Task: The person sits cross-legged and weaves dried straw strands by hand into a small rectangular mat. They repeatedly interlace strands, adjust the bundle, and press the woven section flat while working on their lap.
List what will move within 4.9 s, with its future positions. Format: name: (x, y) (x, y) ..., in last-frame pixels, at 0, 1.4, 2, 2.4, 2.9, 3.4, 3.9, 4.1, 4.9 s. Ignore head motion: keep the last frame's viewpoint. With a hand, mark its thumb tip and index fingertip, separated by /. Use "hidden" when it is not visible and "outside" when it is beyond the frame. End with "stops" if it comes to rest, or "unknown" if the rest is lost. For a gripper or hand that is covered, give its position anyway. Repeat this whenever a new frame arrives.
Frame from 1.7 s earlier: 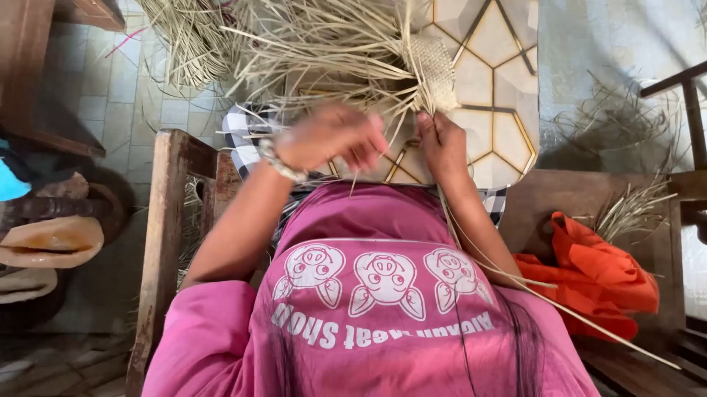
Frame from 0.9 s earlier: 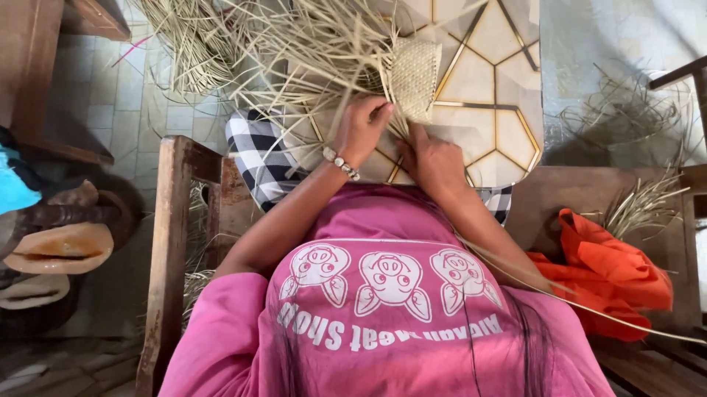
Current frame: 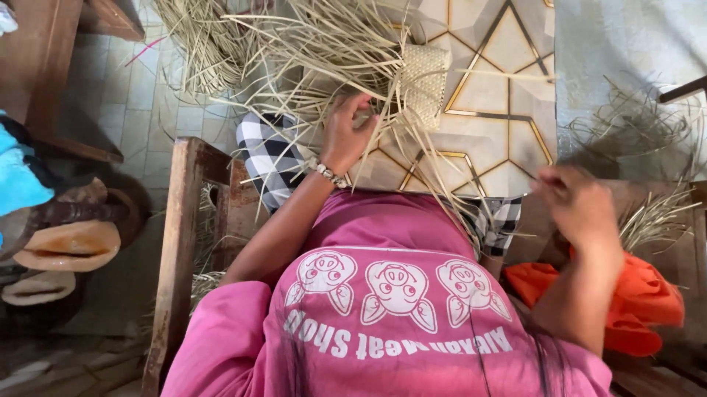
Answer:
woven straw mat with loose strands: (420, 82) (414, 114) (414, 118) (411, 119) (407, 110) (415, 103) (415, 98) (421, 95) (410, 88)
left hand: (377, 116)/(372, 98) (369, 141)/(371, 125) (359, 147)/(367, 134) (356, 146)/(362, 136) (382, 147)/(386, 132) (384, 131)/(378, 139) (392, 127)/(386, 127) (393, 134)/(388, 129) (385, 122)/(382, 106)
right hand: (534, 187)/(540, 174) (449, 77)/(450, 85) (453, 83)/(450, 92) (440, 87)/(445, 106) (432, 108)/(435, 112) (385, 143)/(384, 141) (402, 145)/(402, 141) (406, 130)/(411, 127) (394, 136)/(393, 120)

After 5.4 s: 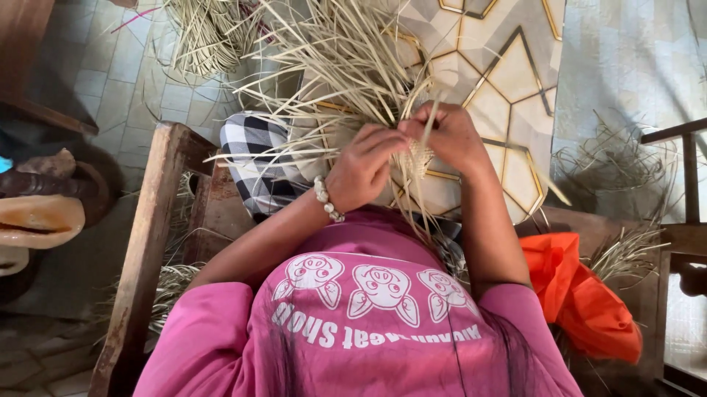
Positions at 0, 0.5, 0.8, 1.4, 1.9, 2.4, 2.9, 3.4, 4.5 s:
woven straw mat with loose strands: (413, 110) (446, 114) (417, 126) (420, 101) (424, 105) (421, 121) (498, 122) (491, 140) (500, 124)
left hand: (382, 151)/(410, 143) (414, 107)/(421, 93) (366, 140)/(366, 141) (383, 144)/(383, 135) (296, 121)/(301, 119) (399, 144)/(383, 152) (477, 143)/(480, 141) (463, 156)/(457, 152) (464, 157)/(463, 150)
right hand: (395, 123)/(406, 135) (326, 229)/(324, 220) (433, 140)/(432, 131) (387, 140)/(394, 137) (398, 145)/(403, 143) (426, 142)/(434, 117) (479, 165)/(513, 127) (470, 185)/(491, 159) (469, 155)/(463, 168)

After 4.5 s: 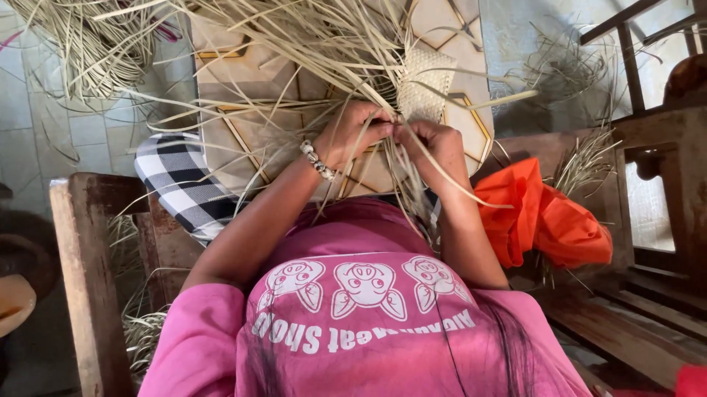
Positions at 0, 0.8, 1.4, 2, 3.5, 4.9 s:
woven straw mat with loose strands: (422, 84) (414, 72) (406, 72) (406, 77) (416, 86) (420, 97)
left hand: (397, 129)/(395, 120) (388, 127)/(391, 122) (378, 126)/(387, 121) (366, 122)/(379, 121) (393, 130)/(395, 127) (402, 140)/(400, 133)
right hand: (398, 128)/(397, 142) (395, 115)/(391, 104) (381, 112)/(386, 108) (385, 112)/(389, 110) (402, 136)/(399, 135) (410, 147)/(409, 148)

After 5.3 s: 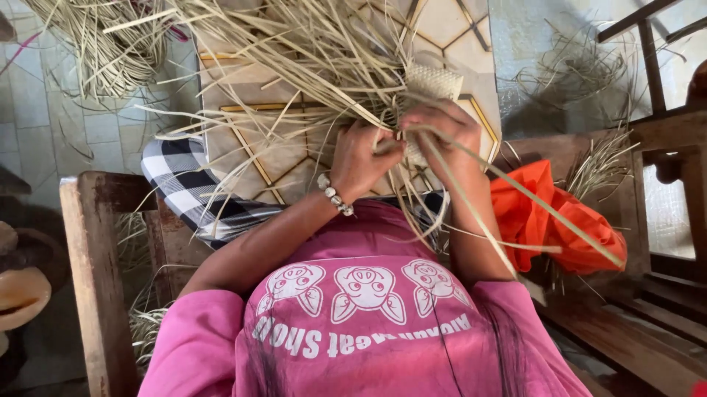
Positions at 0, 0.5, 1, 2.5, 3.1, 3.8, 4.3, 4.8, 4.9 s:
woven straw mat with loose strands: (426, 86) (426, 92) (421, 94) (404, 122) (410, 93) (418, 87) (415, 89) (437, 82) (438, 82)
left hand: (405, 151)/(395, 144) (400, 143)/(396, 132) (400, 145)/(390, 143) (370, 150)/(368, 152) (373, 144)/(374, 145) (243, 90)/(277, 70) (349, 128)/(356, 124) (335, 163)/(339, 163) (304, 129)/(304, 123)
right hand: (406, 120)/(401, 120) (410, 129)/(407, 124) (390, 146)/(393, 144) (377, 204)/(374, 208) (378, 138)/(375, 131) (401, 131)/(400, 133) (396, 134)/(395, 131) (422, 126)/(424, 124) (417, 126)/(417, 124)

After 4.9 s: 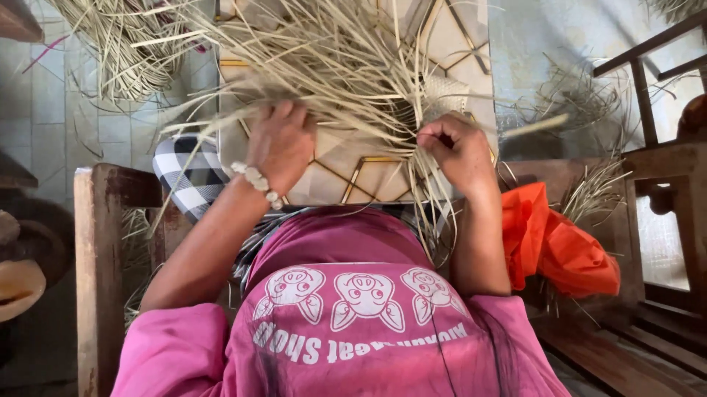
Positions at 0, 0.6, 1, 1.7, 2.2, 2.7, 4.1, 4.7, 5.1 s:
woven straw mat with loose strands: (440, 97) (443, 99) (438, 111) (425, 110) (425, 97) (418, 99) (412, 121) (420, 112) (413, 130)
left hand: (313, 134)/(313, 128) (321, 127)/(328, 121) (397, 145)/(400, 147) (401, 145)/(390, 151) (397, 147)/(399, 145) (400, 147)/(401, 144) (403, 155)/(398, 160) (398, 150)/(400, 141) (397, 150)/(397, 149)
right hand: (418, 137)/(419, 135) (425, 138)/(424, 132) (441, 136)/(446, 123) (414, 152)/(417, 145) (393, 137)/(392, 130) (397, 132)/(404, 130) (394, 114)/(391, 117) (400, 131)/(402, 132) (387, 122)/(392, 118)

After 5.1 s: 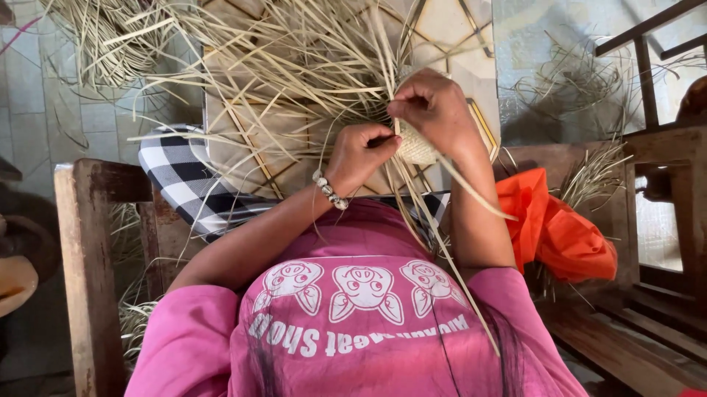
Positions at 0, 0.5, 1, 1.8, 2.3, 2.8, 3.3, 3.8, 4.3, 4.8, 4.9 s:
woven straw mat with loose strands: (415, 119) (422, 105) (426, 103) (424, 106) (414, 96) (417, 91) (415, 108) (419, 114) (414, 105) (418, 91) (419, 92)
left hand: (399, 141)/(399, 139) (398, 139)/(400, 144) (406, 140)/(403, 144) (387, 147)/(381, 144) (385, 123)/(379, 127) (412, 138)/(418, 131) (411, 139)/(389, 143) (402, 139)/(397, 148) (401, 138)/(397, 141) (398, 134)/(384, 149) (395, 131)/(385, 150)
right hand: (388, 111)/(393, 106) (402, 187)/(387, 186) (405, 170)/(424, 162) (397, 174)/(405, 176) (397, 123)/(398, 118) (413, 104)/(414, 103) (420, 92)/(418, 108) (415, 105)/(419, 99) (396, 120)/(400, 116) (397, 133)/(400, 128) (403, 131)/(408, 126)

